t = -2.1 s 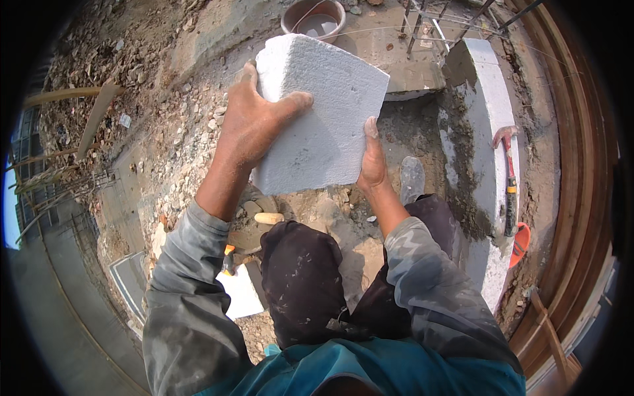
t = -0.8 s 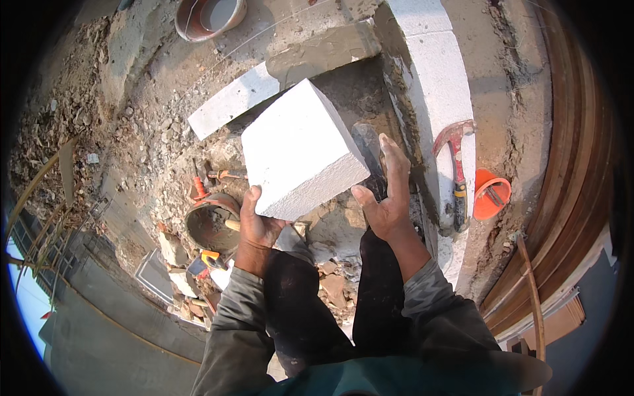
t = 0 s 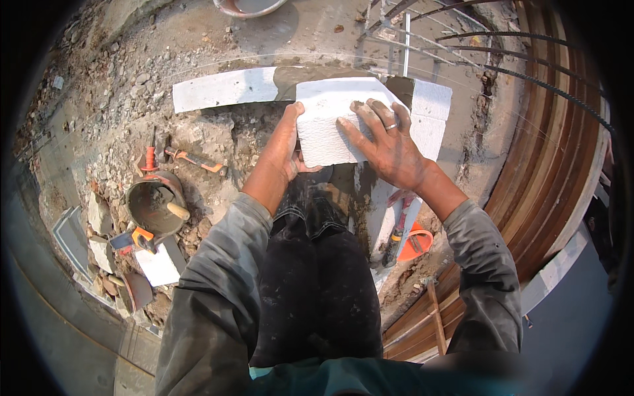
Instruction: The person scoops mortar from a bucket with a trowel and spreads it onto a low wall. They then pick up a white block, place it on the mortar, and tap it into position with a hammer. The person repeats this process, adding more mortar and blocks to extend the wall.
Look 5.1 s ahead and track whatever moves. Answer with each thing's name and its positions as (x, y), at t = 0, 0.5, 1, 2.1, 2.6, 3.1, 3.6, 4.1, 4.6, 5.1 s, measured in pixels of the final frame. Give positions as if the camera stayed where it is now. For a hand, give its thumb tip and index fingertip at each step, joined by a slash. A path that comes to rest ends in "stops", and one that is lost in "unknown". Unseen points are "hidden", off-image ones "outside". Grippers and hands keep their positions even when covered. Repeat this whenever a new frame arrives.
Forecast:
white concrete block: (345, 119) (352, 93) (355, 77) (363, 87) stops
red claw hammer: (401, 222) (401, 222) (401, 222) (401, 222) (401, 222) (421, 227) (397, 158) (401, 174) (416, 156) (402, 166)
left hand: (300, 103)/(318, 113) (306, 74)/(324, 88) (325, 73)/(308, 80) (347, 103)/(307, 76) (350, 101)/(318, 83) (343, 109)/(316, 83) (344, 108)/(316, 83) (345, 107)/(317, 87) stops
right hand: (376, 145)/(344, 122) (383, 123)/(351, 88) (378, 128)/(357, 79) (403, 134)/(415, 83) (393, 245)/(407, 231) (414, 240)/(417, 229) (411, 173)/(410, 158) (417, 184)/(413, 163) (428, 159)/(424, 141) (423, 174)/(414, 155)

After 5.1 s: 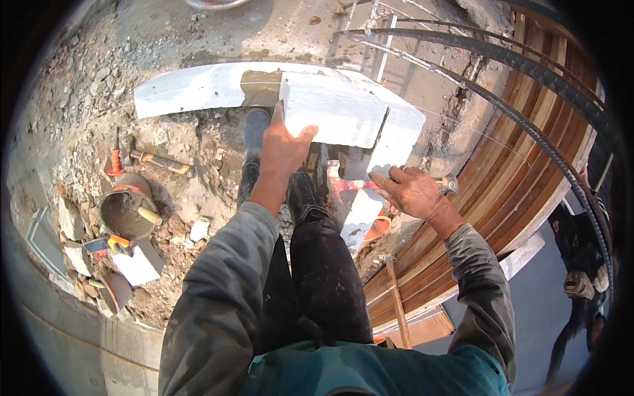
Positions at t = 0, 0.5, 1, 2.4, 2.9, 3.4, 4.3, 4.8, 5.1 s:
red claw hammer: (365, 184) (370, 173) (390, 178) (404, 146) (359, 242) (343, 232) (341, 241) stops
left hand: (314, 126)/(287, 102) (315, 127)/(293, 105) (315, 126)/(291, 107) (328, 118)/(289, 100) (217, 204)/(205, 185) (307, 202)/(326, 181) (379, 190)/(397, 169) stops
right hand: (384, 193)/(377, 174) (388, 188)/(385, 171) (401, 174)/(403, 163) (407, 155)/(407, 157) (350, 243)/(357, 238) (347, 235)/(353, 230) (361, 197)/(359, 195) (357, 193)/(356, 191) (359, 184)/(357, 183)

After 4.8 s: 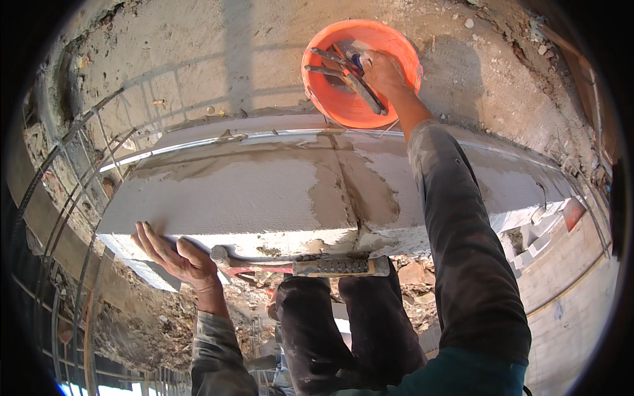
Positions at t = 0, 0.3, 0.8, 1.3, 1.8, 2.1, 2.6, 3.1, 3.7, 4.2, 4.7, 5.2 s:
red claw hammer: (297, 267) (297, 267) (297, 267) (297, 267) (297, 241) (287, 257) (164, 311) (149, 308) (153, 299) (152, 296) (162, 303) (156, 290)
metal nail: hidden hidden hidden (214, 286) (146, 279) (143, 257) (144, 254) hidden hidden (145, 250) stops
left hand: (178, 240)/(144, 223) (174, 249)/(145, 225) (177, 242)/(147, 220) (211, 282)/(194, 271) (149, 283)/(145, 282) (145, 259)/(141, 261) (146, 255)/(143, 259) (147, 257)/(143, 258) (147, 253)/(142, 258) (173, 255)/(144, 264) (179, 253)/(146, 264) (182, 252)/(146, 263)
right hand: (362, 62)/(364, 58) (353, 51)/(354, 51) (382, 43)/(379, 47) (253, 293)/(253, 288) (311, 245)/(290, 227) (307, 270)/(294, 262) (180, 311)/(156, 314) (160, 307)/(145, 312) (153, 297)/(140, 295) (158, 291)/(142, 296) (166, 296)/(149, 307) (162, 287)/(148, 293)

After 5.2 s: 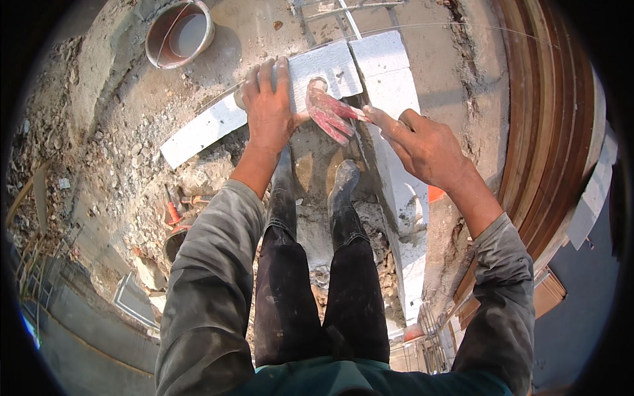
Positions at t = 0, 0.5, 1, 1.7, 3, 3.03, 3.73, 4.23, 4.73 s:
red claw hammer: (355, 114) (368, 91) (377, 113) (409, 196) (409, 196) (409, 196) (409, 196) (409, 196) (409, 186)
metal nail: hidden hidden hidden hidden hidden hidden hidden (413, 226) (346, 112)
left hand: (306, 110)/(285, 60) (310, 112)/(286, 61) (308, 111)/(283, 59) (277, 184)/(253, 156) (226, 210)/(211, 191) (226, 209)/(212, 190) (238, 202)/(220, 184) (410, 232)/(413, 220) (339, 107)/(338, 109)
right hand: (395, 139)/(372, 112) (400, 120)/(383, 90) (397, 147)/(396, 121) (427, 186)/(427, 184) (419, 165)/(412, 167) (420, 164)/(412, 166) (421, 156)/(422, 155) (416, 231)/(419, 224) (409, 209)/(421, 193)

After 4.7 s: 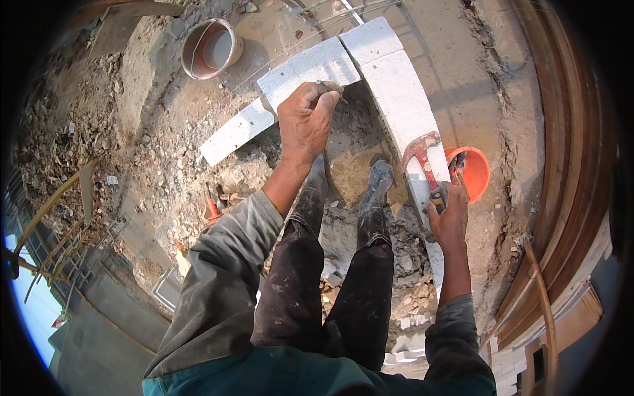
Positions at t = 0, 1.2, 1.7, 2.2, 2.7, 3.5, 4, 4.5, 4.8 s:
red claw hammer: (431, 178) (412, 90) (418, 90) (423, 95) (427, 96) (415, 93) (394, 95) (387, 100) (391, 95)
metal nail: (341, 97) (380, 41) (381, 40) (380, 43) (374, 51) (374, 51) hidden hidden hidden
left hand: (333, 93)/(335, 96) (373, 45)/(379, 42) (372, 46)/(376, 43) (368, 54)/(373, 43) (338, 96)/(316, 46) (339, 96)/(320, 47) stops
right hand: (433, 203)/(444, 185) (406, 112)/(416, 96) (410, 109)/(421, 92) (412, 110)/(422, 92) (417, 109)/(423, 98) (407, 110)/(416, 95) (393, 117)/(406, 97) (386, 122)/(400, 97) (382, 122)/(397, 96)

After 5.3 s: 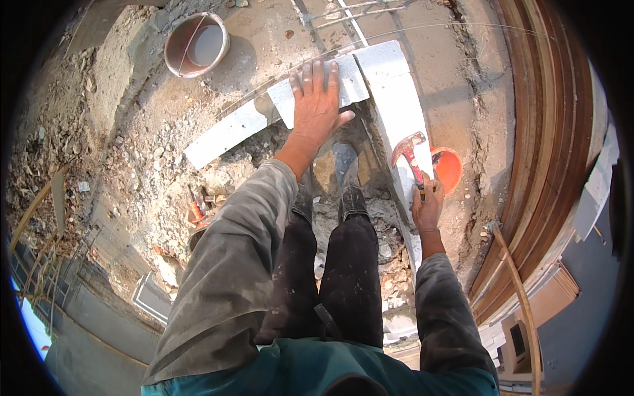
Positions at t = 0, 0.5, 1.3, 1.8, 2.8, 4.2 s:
pale pink mortar bucket: hidden (208, 316) (208, 316) (208, 316) (208, 319) (246, 339)
wooden-handled trowel: hidden (195, 298) (195, 298) (195, 298) (195, 298) (291, 332)
left hand: (353, 114)/(334, 65) (266, 254)/(263, 260) (241, 226)/(245, 235) (263, 245)/(272, 247) (195, 312)/(214, 325) (242, 365)/(227, 354)
right hand: (416, 190)/(424, 172) (434, 201)/(439, 180) (369, 210)/(361, 198) (353, 221)/(351, 206) (385, 227)/(387, 210) (348, 340)/(348, 329)

